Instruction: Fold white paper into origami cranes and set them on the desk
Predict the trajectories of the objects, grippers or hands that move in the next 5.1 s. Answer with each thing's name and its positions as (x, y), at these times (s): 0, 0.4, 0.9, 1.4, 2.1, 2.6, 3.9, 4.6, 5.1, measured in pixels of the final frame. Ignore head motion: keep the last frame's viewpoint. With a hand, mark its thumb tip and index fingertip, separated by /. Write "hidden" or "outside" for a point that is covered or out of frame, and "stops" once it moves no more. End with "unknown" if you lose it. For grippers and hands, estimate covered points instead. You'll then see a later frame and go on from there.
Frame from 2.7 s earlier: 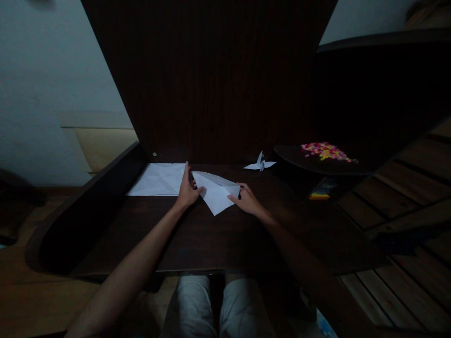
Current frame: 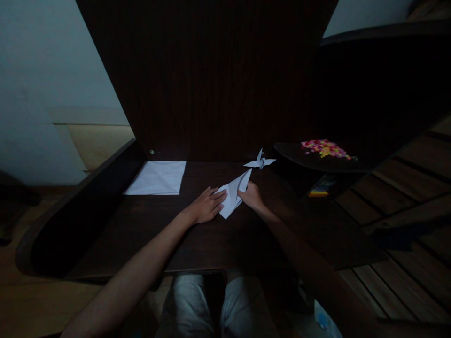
white paper being folded: (231, 195) (232, 196) (230, 201) (229, 203) (224, 195) (224, 196) (221, 198) stops
left hand: (223, 207)/(228, 196) (226, 210)/(229, 200) (223, 208)/(220, 179) (225, 210)/(222, 181) (216, 197)/(219, 182) (218, 195)/(215, 176) (220, 205)/(220, 188) (221, 206)/(220, 188) (219, 203)/(215, 179)
right hand: (237, 190)/(236, 190) (237, 190)/(238, 189) (236, 194)/(235, 187) (235, 193)/(241, 176) (232, 194)/(231, 188) (233, 193)/(230, 188) (223, 202)/(220, 185) (225, 197)/(225, 183) (229, 196)/(227, 190)

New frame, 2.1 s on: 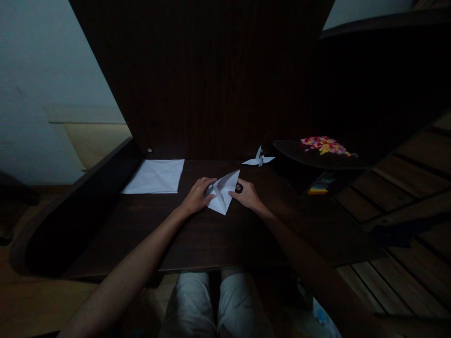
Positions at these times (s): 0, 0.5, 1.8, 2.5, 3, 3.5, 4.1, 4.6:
white paper being folded: (223, 193) (223, 194) (220, 196) (220, 196) (220, 197) (217, 205) (219, 196) (224, 192)
left hand: (215, 195)/(218, 180) (217, 194)/(214, 174) (219, 204)/(218, 187) (220, 205)/(219, 187) (218, 202)/(214, 178) (216, 188)/(216, 188) (210, 180)/(210, 182) (214, 189)/(212, 177)
right hand: (230, 192)/(230, 187) (232, 191)/(228, 186) (222, 200)/(219, 184) (223, 195)/(223, 181) (228, 194)/(226, 189) (224, 195)/(223, 191) (226, 192)/(226, 180) (229, 187)/(229, 180)

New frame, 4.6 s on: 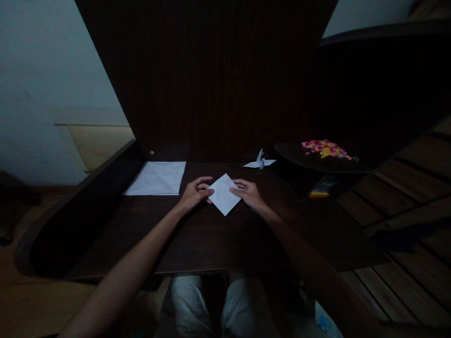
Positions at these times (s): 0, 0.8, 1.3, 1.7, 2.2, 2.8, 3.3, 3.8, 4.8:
white paper being folded: (225, 194) (221, 192) (220, 196) (220, 194) (221, 182) (219, 179) (218, 178) (221, 183) (219, 189)
right hand: (230, 190)/(230, 183) (230, 189)/(227, 179) (232, 190)/(229, 188) (230, 191)/(229, 188) (234, 184)/(232, 180) (235, 187)/(230, 181) (229, 193)/(228, 183) (225, 198)/(224, 185) (225, 199)/(221, 190)

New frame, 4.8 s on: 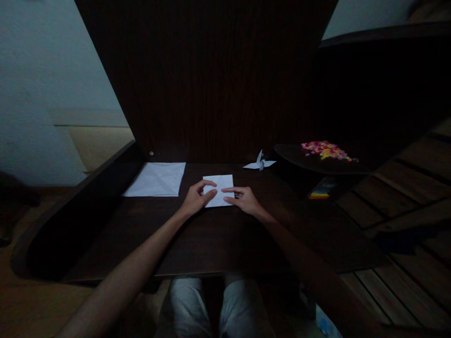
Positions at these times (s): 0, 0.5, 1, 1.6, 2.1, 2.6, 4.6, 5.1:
white paper being folded: (218, 191) (218, 191) (218, 191) (222, 182) (221, 185) (215, 184) (224, 202) (224, 206)
left hand: (216, 191)/(215, 187) (214, 186)/(207, 184) (216, 190)/(205, 176) (211, 186)/(196, 177) (226, 201)/(225, 187) (215, 187)/(213, 183) unknown
right hand: (224, 200)/(221, 191) (224, 199)/(221, 188) (225, 199)/(229, 174) (229, 190)/(229, 188) (227, 195)/(221, 191) (222, 201)/(217, 192) (227, 195)/(229, 195) (225, 193)/(227, 197)

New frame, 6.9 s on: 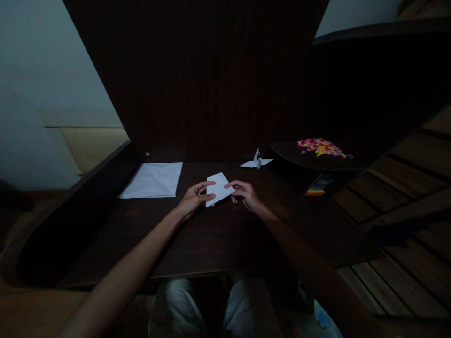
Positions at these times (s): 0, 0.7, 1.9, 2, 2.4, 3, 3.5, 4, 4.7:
white paper being folded: (218, 189) (221, 192) (219, 202) (218, 202) (219, 203) (221, 202) stops
left hand: (216, 197)/(215, 184) (221, 205)/(221, 192) (218, 195)/(218, 190) (216, 193)/(218, 189) (213, 193)/(217, 190) (218, 195)/(218, 192) (217, 196)/(217, 195) (220, 198)/(220, 197) (218, 194)/(219, 190)
right hand: (233, 193)/(227, 189) (226, 189)/(230, 183) (222, 196)/(222, 189) (223, 195)/(221, 190) (224, 193)/(221, 191) (222, 193)/(223, 194) (222, 194)/(222, 197) (222, 196)/(223, 198) (226, 186)/(225, 197)

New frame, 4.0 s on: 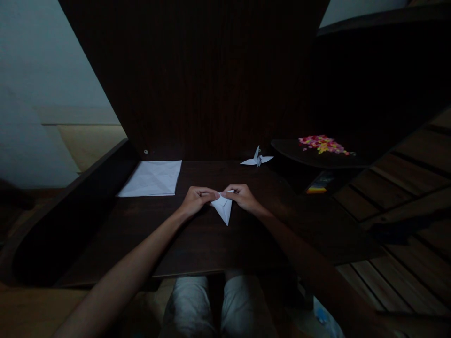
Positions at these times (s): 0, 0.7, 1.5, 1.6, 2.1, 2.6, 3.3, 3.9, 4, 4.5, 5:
white paper being folded: (223, 206) (223, 203) (222, 199) (222, 199) (220, 195) (219, 194) (219, 197) (218, 204) stops
left hand: (219, 196)/(219, 196) (218, 192)/(219, 188) (217, 192)/(217, 186) (216, 190)/(216, 187) (214, 186)/(212, 184) (216, 191)/(214, 181) (216, 190)/(216, 187) (218, 193)/(219, 194) stops
right hand: (222, 194)/(222, 196) (226, 184)/(225, 196) (232, 178)/(223, 190) (233, 178)/(223, 186) (226, 187)/(230, 182) (225, 190)/(223, 182) (226, 188)/(224, 187) (222, 194)/(222, 192) (222, 194)/(222, 192) (223, 192)/(224, 194) (221, 195)/(220, 195)

